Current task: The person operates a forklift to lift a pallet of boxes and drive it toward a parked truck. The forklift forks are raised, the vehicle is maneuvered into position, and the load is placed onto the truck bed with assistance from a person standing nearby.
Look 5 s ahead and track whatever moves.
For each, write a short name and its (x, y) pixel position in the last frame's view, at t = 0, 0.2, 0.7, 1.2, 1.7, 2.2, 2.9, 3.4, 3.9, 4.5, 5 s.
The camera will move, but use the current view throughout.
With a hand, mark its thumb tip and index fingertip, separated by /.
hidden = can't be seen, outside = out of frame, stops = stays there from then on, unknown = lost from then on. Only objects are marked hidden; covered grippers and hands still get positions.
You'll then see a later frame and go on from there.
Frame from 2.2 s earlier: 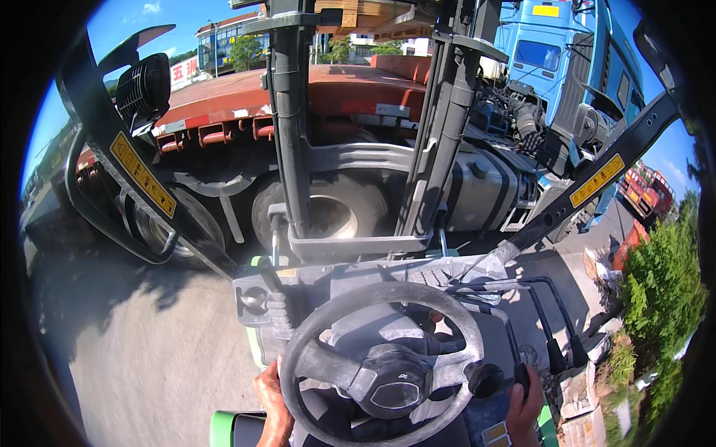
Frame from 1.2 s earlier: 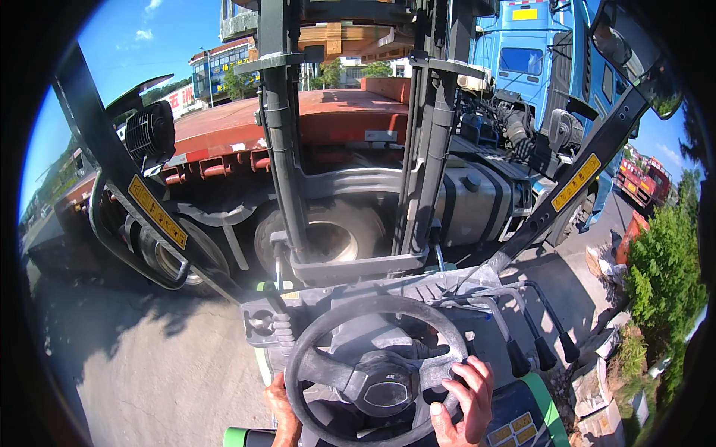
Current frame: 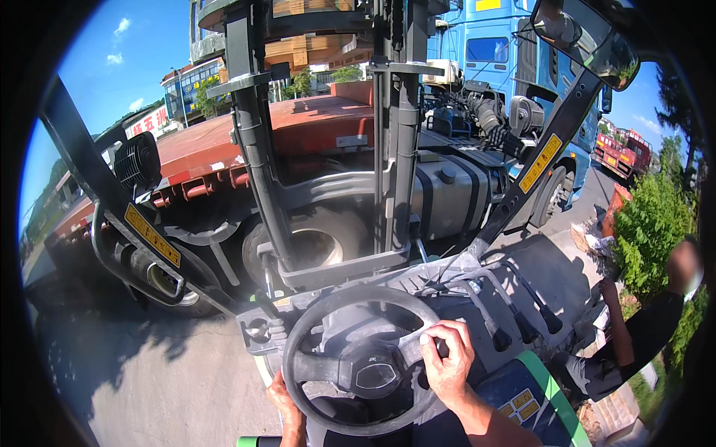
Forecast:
left hand: (286, 374)/(289, 372) (285, 374)/(290, 373) (296, 375)/(292, 389) stops
right hand: (421, 338)/(429, 332) (393, 309)/(399, 303) (292, 422)/(289, 416) (432, 378)/(437, 372) (288, 403)/(286, 393) (426, 407)/(429, 396) (421, 415)/(422, 407) stops

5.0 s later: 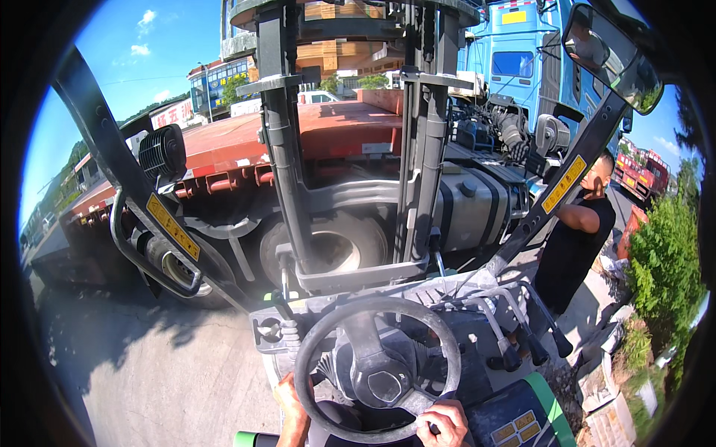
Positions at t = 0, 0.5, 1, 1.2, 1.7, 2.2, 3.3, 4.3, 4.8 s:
black-handled hydraulic lever: (562, 343) (562, 343) (562, 343) (562, 343) (562, 343) (562, 343) (541, 362) (535, 289) (544, 340)
left hand: (302, 370)/(301, 382) (299, 368)/(298, 382) (299, 369)/(297, 381) (300, 379)/(297, 381) (294, 372)/(299, 374) (282, 347)/(296, 358) (280, 342)/(292, 356) (282, 348)/(292, 357) (285, 353)/(293, 361)
right hand: (421, 423)/(423, 414) (414, 426)/(417, 419) (392, 440)/(395, 431) (389, 442)/(389, 436) (386, 443)/(388, 438) (387, 442)/(392, 432) (534, 357)/(540, 347) (536, 281)/(532, 280) (537, 331)/(536, 326)

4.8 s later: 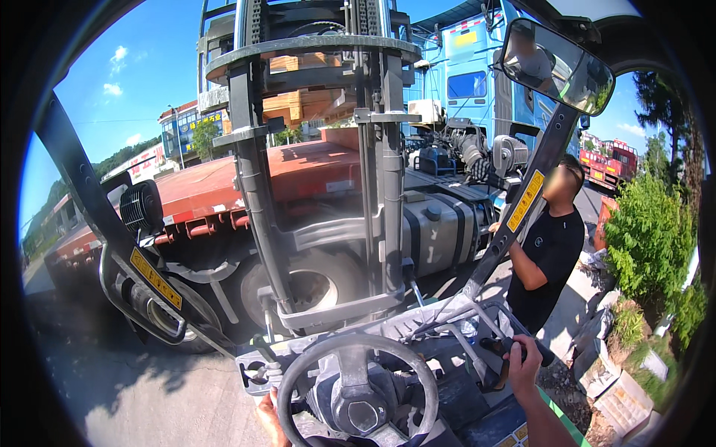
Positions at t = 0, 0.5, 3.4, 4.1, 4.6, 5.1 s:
black-handled hydraulic lever: (488, 374) (488, 374) (480, 391) (482, 394) (472, 381) (478, 389)
black-handled hydraulic lever: (514, 362) (514, 362) (514, 362) (514, 362) (514, 362) (500, 370)
black-handled hydraulic lever: (525, 349) (524, 350) (538, 369) stops
left hand: (276, 393)/(285, 400) (274, 391)/(285, 403) (281, 410)/(287, 409) (281, 414)/(287, 414) (281, 410)/(286, 416) (271, 407)/(277, 422)
right hand: (517, 342)/(515, 338) (519, 347)/(518, 342) (477, 389)/(483, 374) (478, 395)/(484, 379) (469, 377)/(476, 361) (494, 368)/(500, 358)

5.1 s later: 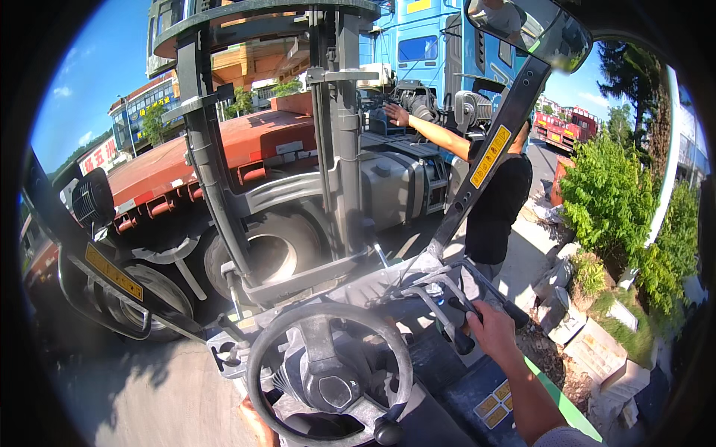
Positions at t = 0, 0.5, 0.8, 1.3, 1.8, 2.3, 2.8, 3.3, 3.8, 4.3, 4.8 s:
forklift steering wheel: (330, 379) (330, 379) (330, 379) (330, 379) (330, 379) (321, 381) (324, 379) (321, 379) (323, 381) (320, 383) (314, 384)
black-handled hydraulic lever: (477, 321) (480, 343) (480, 342) (478, 346) (478, 334) (468, 358) stops
left hand: (256, 387)/(265, 403) (259, 389)/(267, 402) (259, 388)/(267, 398) (257, 389)/(264, 400) (253, 390)/(261, 398) (256, 392)/(266, 385) (251, 389)/(265, 387) (250, 392)/(261, 390) (253, 385)/(261, 389) (251, 393)/(259, 390) (244, 388)/(256, 392)
right hand: (470, 318)/(475, 308) (476, 345)/(479, 333) (476, 345)/(478, 332) (474, 350)/(479, 336) (468, 338)/(476, 321) (376, 425)/(370, 406) outside outside (374, 407)/(376, 405) (377, 415)/(374, 404) outside

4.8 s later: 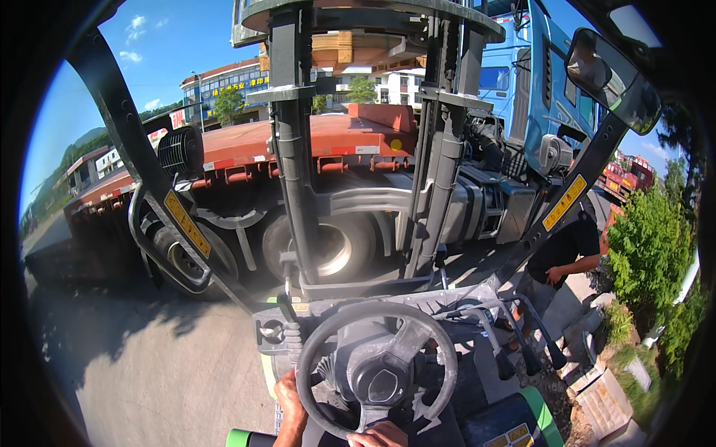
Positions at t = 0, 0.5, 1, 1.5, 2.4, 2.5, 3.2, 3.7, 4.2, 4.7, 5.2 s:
right hand: (356, 440)/(355, 440) (346, 310)/(348, 304) (339, 442)/(336, 439) (363, 308)/(366, 303) (351, 312)/(354, 304) (401, 326)/(405, 321) (417, 327)/(419, 323) (339, 445)/(335, 443) (323, 315)/(326, 308) (416, 420)/(418, 411) (428, 336)/(430, 333)

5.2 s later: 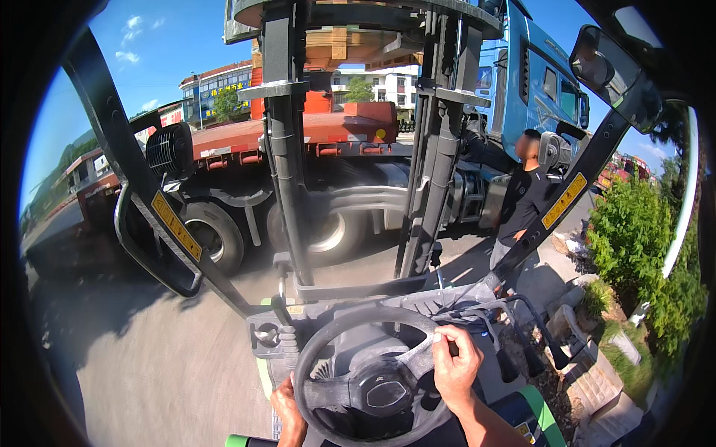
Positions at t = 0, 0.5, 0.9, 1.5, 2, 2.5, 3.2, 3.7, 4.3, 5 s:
forklift steering wheel: (377, 381) (369, 382) (377, 380) (377, 382) (375, 382) (367, 381) (358, 386) (357, 385) (361, 386) (365, 383)
left hand: (294, 372)/(304, 380) (294, 374)/(302, 384) (288, 376)/(298, 383) (292, 383)/(298, 388) (290, 376)/(294, 380) (287, 372)/(296, 381) (283, 373)/(290, 380) (280, 373)/(288, 380) (283, 378)/(284, 391) (283, 380)/(285, 390)
right hand: (441, 334)/(442, 330) (395, 308)/(398, 301) (280, 415)/(281, 405) (280, 422)/(279, 411) (399, 316)/(402, 309) outside/(331, 446) (402, 320)/(404, 314) outside (274, 432)/(269, 420) (418, 428)/(419, 418)

